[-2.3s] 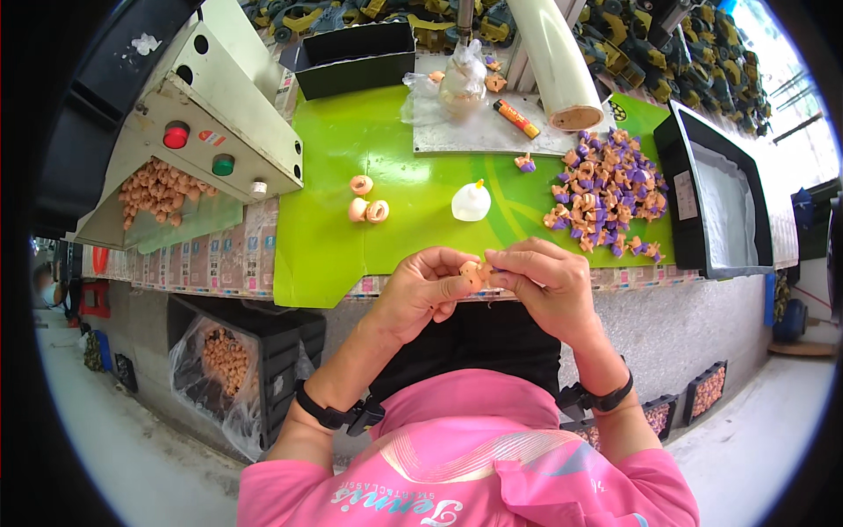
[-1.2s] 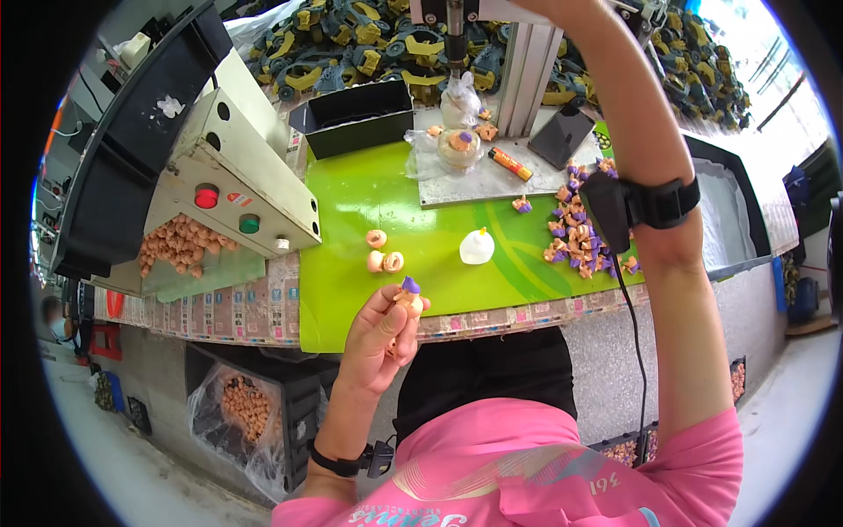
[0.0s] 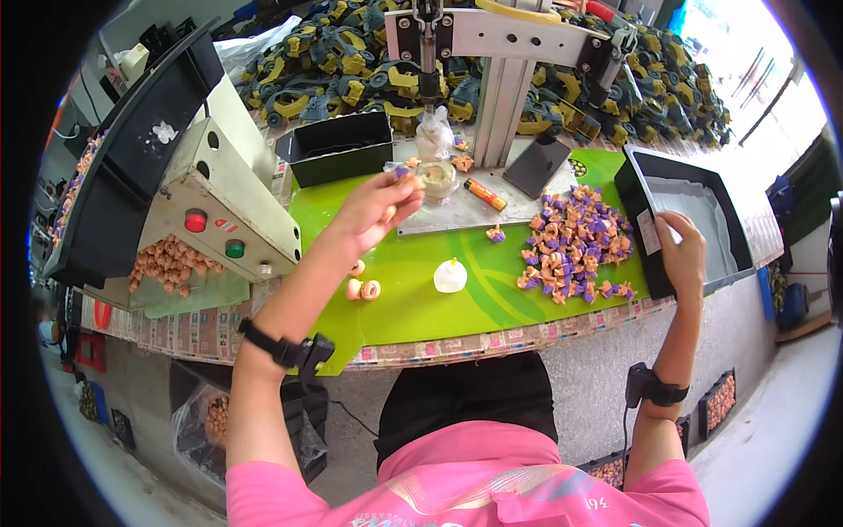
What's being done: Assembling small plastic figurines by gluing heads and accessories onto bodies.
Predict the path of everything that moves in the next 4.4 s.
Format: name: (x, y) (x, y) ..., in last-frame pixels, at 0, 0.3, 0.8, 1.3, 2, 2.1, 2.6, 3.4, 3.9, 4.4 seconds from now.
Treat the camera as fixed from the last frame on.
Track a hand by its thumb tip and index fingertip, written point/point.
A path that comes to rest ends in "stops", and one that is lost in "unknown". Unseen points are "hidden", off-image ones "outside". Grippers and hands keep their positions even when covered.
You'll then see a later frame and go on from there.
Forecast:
white glue bottle: (450, 275) (450, 275) (450, 275) (450, 275) (449, 275) (459, 273) (524, 304) (507, 309) (516, 308) (456, 283)
white tubular press lever: hidden hidden hidden outside (504, 143) stops
peach and purple figurine: (406, 177) (429, 171) (436, 172) (422, 180) hidden hidden hidden hidden hidden hidden
peach figurine head: hidden hidden hidden hidden (402, 292) (409, 300) (437, 304) (442, 309) (436, 305) (411, 305)
left hand: (408, 185)/(411, 180) (437, 174)/(432, 169) (438, 181)/(429, 167) (430, 181)/(423, 169) (386, 289)/(405, 279) (393, 300)/(410, 289) (425, 307)/(439, 290) (425, 307)/(445, 296) (425, 311)/(436, 292) (408, 321)/(408, 289)
right hand: (659, 223)/(659, 217) (550, 210)/(549, 201) (440, 26)/(442, 15) outside (441, 290)/(449, 250) (446, 291)/(453, 257) (502, 318)/(524, 285) (489, 323)/(506, 297) (496, 318)/(515, 296) (458, 293)/(465, 265)

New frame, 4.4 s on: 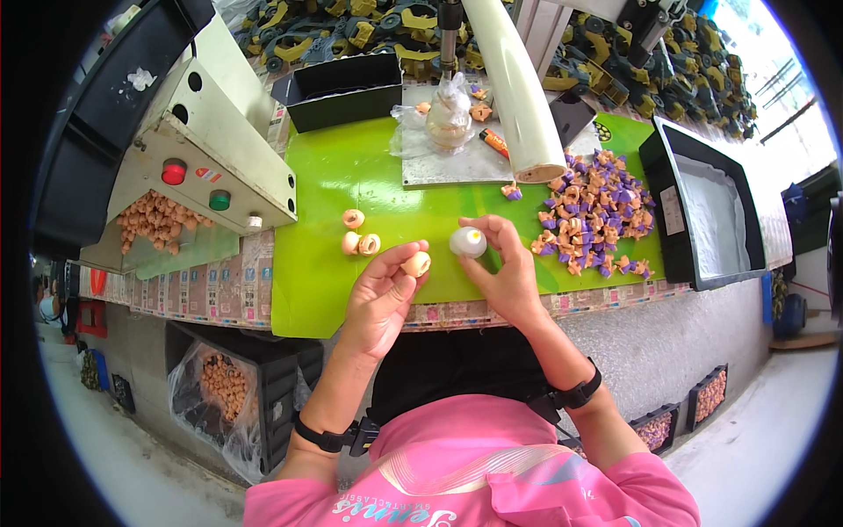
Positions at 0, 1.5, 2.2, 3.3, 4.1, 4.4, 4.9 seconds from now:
white tubular press lever: (514, 90) (514, 90) hidden hidden (556, 58) (518, 67) (518, 67)
peach figurine head: (416, 263) (478, 307) (423, 282) (454, 119) (430, 126) hidden hidden
purple and peach figurine body: (511, 191) (489, 302) (423, 263) (455, 110) hidden hidden hidden
peach figurine head: (369, 244) (369, 244) (369, 244) (369, 244) (369, 244) (369, 244) (387, 271)
left hand: (412, 281)/(413, 245) (462, 292)/(486, 293) (407, 282)/(428, 267) (444, 126)/(435, 112) (443, 140)/(437, 119) (388, 234)/(381, 199) (388, 232)/(386, 213)
right hand: (469, 253)/(478, 223) (503, 314)/(490, 301) outside (512, 152)/(505, 135) (439, 64)/outside (509, 207)/(543, 137) (475, 259)/(486, 227)

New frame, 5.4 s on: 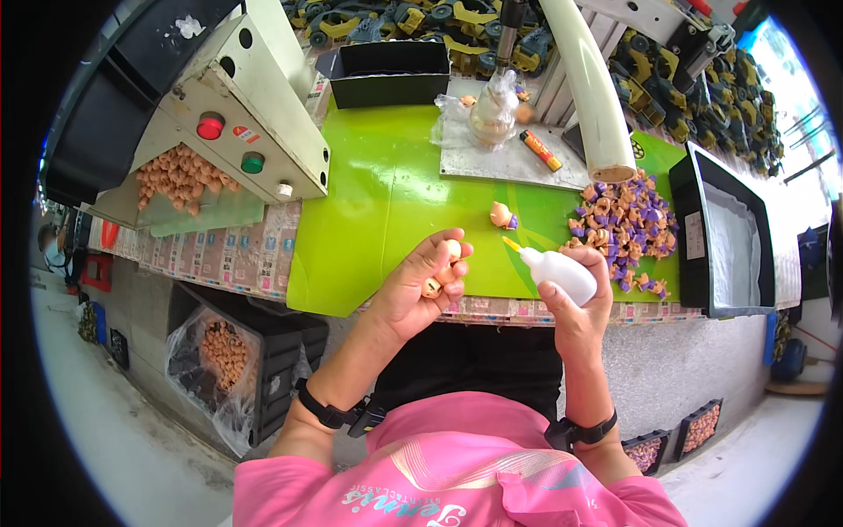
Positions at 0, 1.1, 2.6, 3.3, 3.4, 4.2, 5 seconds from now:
white glue bottle: (561, 275) (545, 291) (500, 246) stops
peach figurine head: (450, 250) (478, 266) (464, 270) (500, 318) (502, 319) (456, 275) (420, 234)
peach figurine head: (431, 287) hidden (428, 310) hidden hidden (411, 310) (384, 283)
purple and peach figurine body: hidden hidden hidden (514, 320) (514, 320) (457, 258) (403, 217)
left hand: (439, 243)/(461, 233) (471, 275)/(478, 249) (449, 284)/(455, 253) (489, 314)/(501, 304) (491, 317)/(502, 307) (438, 270)/(452, 254) (400, 237)/(417, 217)
right hand: (540, 284)/(562, 258) (524, 300)/(550, 273) (567, 262)/(565, 247) (518, 331)/(523, 312) (519, 333)/(522, 316) unknown

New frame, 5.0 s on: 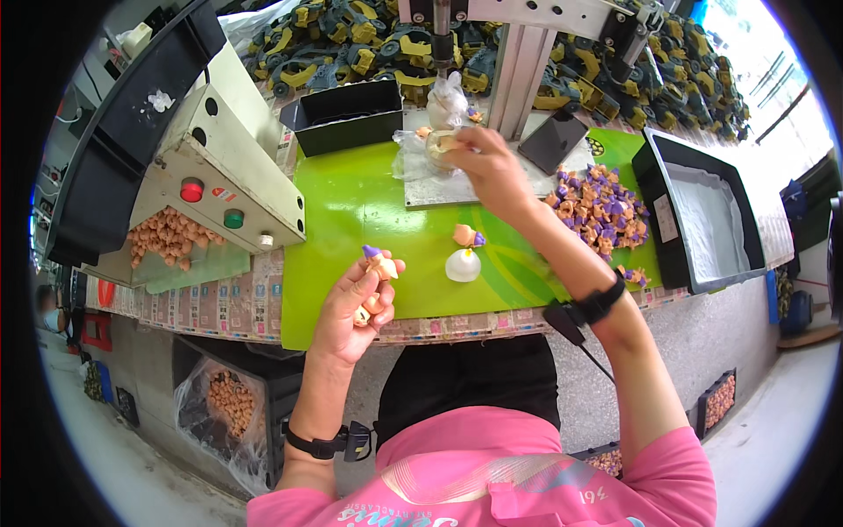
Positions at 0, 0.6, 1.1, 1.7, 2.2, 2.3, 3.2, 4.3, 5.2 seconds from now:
white glue bottle: (462, 265) (462, 265) (462, 265) (462, 265) (462, 265) (460, 268) (511, 292) (519, 288) (465, 263)
white tubular press lever: hidden hidden hidden outside (508, 84) stops
peach figurine head: (383, 267) (429, 149) (438, 147) (459, 144) hidden hidden hidden hidden hidden
peach figurine head: hidden hidden hidden hidden (389, 232) (396, 253) (443, 281) (440, 281) (429, 297)
peach figurine head: (361, 316) hidden hidden hidden (372, 269) (378, 293) (422, 324) (423, 322) (421, 335)
purple and peach figurine body: (371, 253) (421, 136) (439, 137) hidden hidden hidden hidden hidden hidden
left hand: (371, 272)/(385, 251) (430, 151)/(432, 151) (445, 155)/(434, 139) (464, 149)/(454, 134) (382, 228)/(395, 218) (383, 249)/(403, 236) (433, 284)/(441, 267) (435, 290)/(431, 269) (426, 314)/(418, 286)
right hand: (471, 164)/(449, 155) (695, 230)/(697, 219) (547, 117)/(542, 92) unknown

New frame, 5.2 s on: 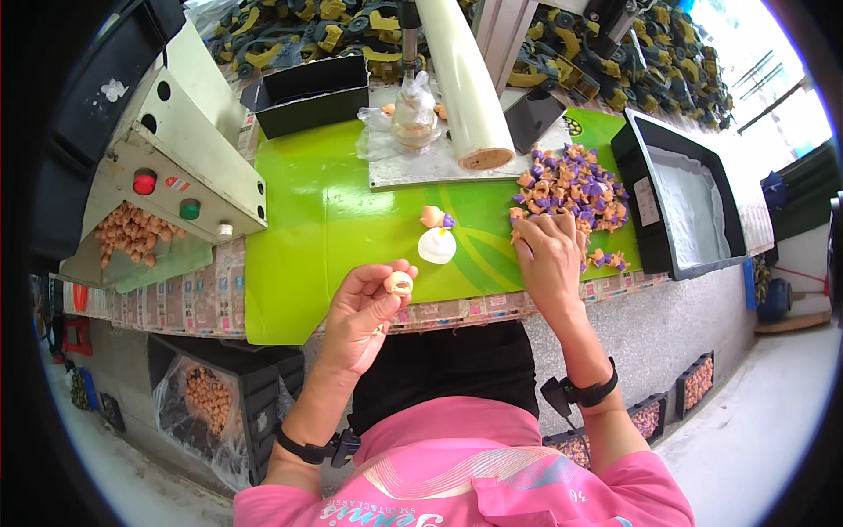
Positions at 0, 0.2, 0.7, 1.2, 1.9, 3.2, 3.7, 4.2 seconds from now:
white tubular press lever: (464, 82) (464, 82) (464, 82) (464, 82) hidden hidden hidden outside
peach figurine head: (399, 283) (416, 282) (437, 292) (438, 307) (369, 283) (413, 120) stops
peach figurine head: (392, 324) (391, 327) hidden hidden (348, 328) hidden hidden hidden
purple and peach figurine body: hidden (502, 240) (458, 289) (457, 304) (369, 263) hidden (424, 112) hidden
left hand: (396, 301)/(387, 271) (406, 291)/(408, 263) (428, 299)/(437, 275) (428, 311)/(437, 289) (353, 287)/(371, 267) (418, 122)/(411, 116) (419, 127)/(408, 117) (430, 127)/(417, 112)
right hand: (524, 243)/(523, 225) (508, 246)/(508, 234) (463, 298)/(459, 277) (460, 311)/(456, 290) outside (650, 186)/(649, 180) outside unknown

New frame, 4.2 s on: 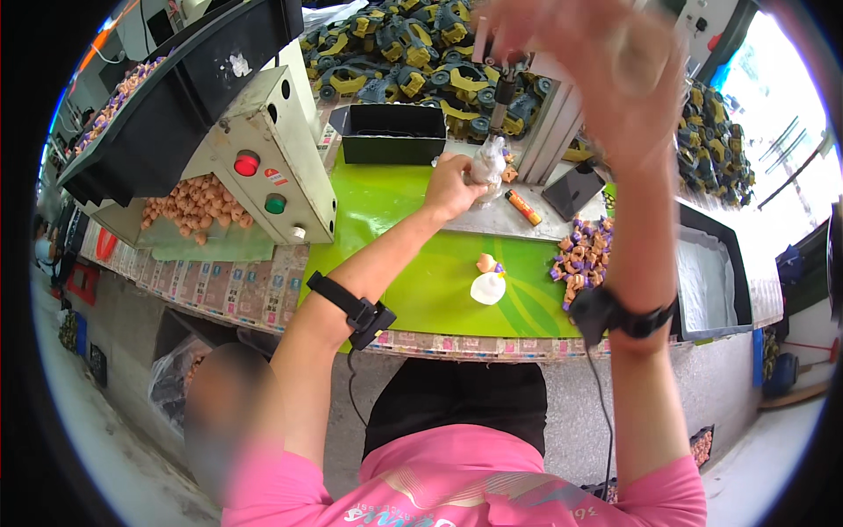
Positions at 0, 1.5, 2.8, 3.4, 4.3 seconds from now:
white glue bottle: (487, 287) (545, 325) (530, 336) (501, 300) (489, 288)
white tubular press lever: (637, 55) (562, 162) stops
left hand: (487, 186)/(478, 170) (446, 307)/(465, 301) (445, 304)/(465, 305) (439, 307)/(455, 295) (446, 314)/(466, 304)
right hand: (564, 68)/outside (528, 336)/(547, 313) (512, 344)/(534, 324) (494, 311)/(508, 289) (532, 298)/(534, 284)

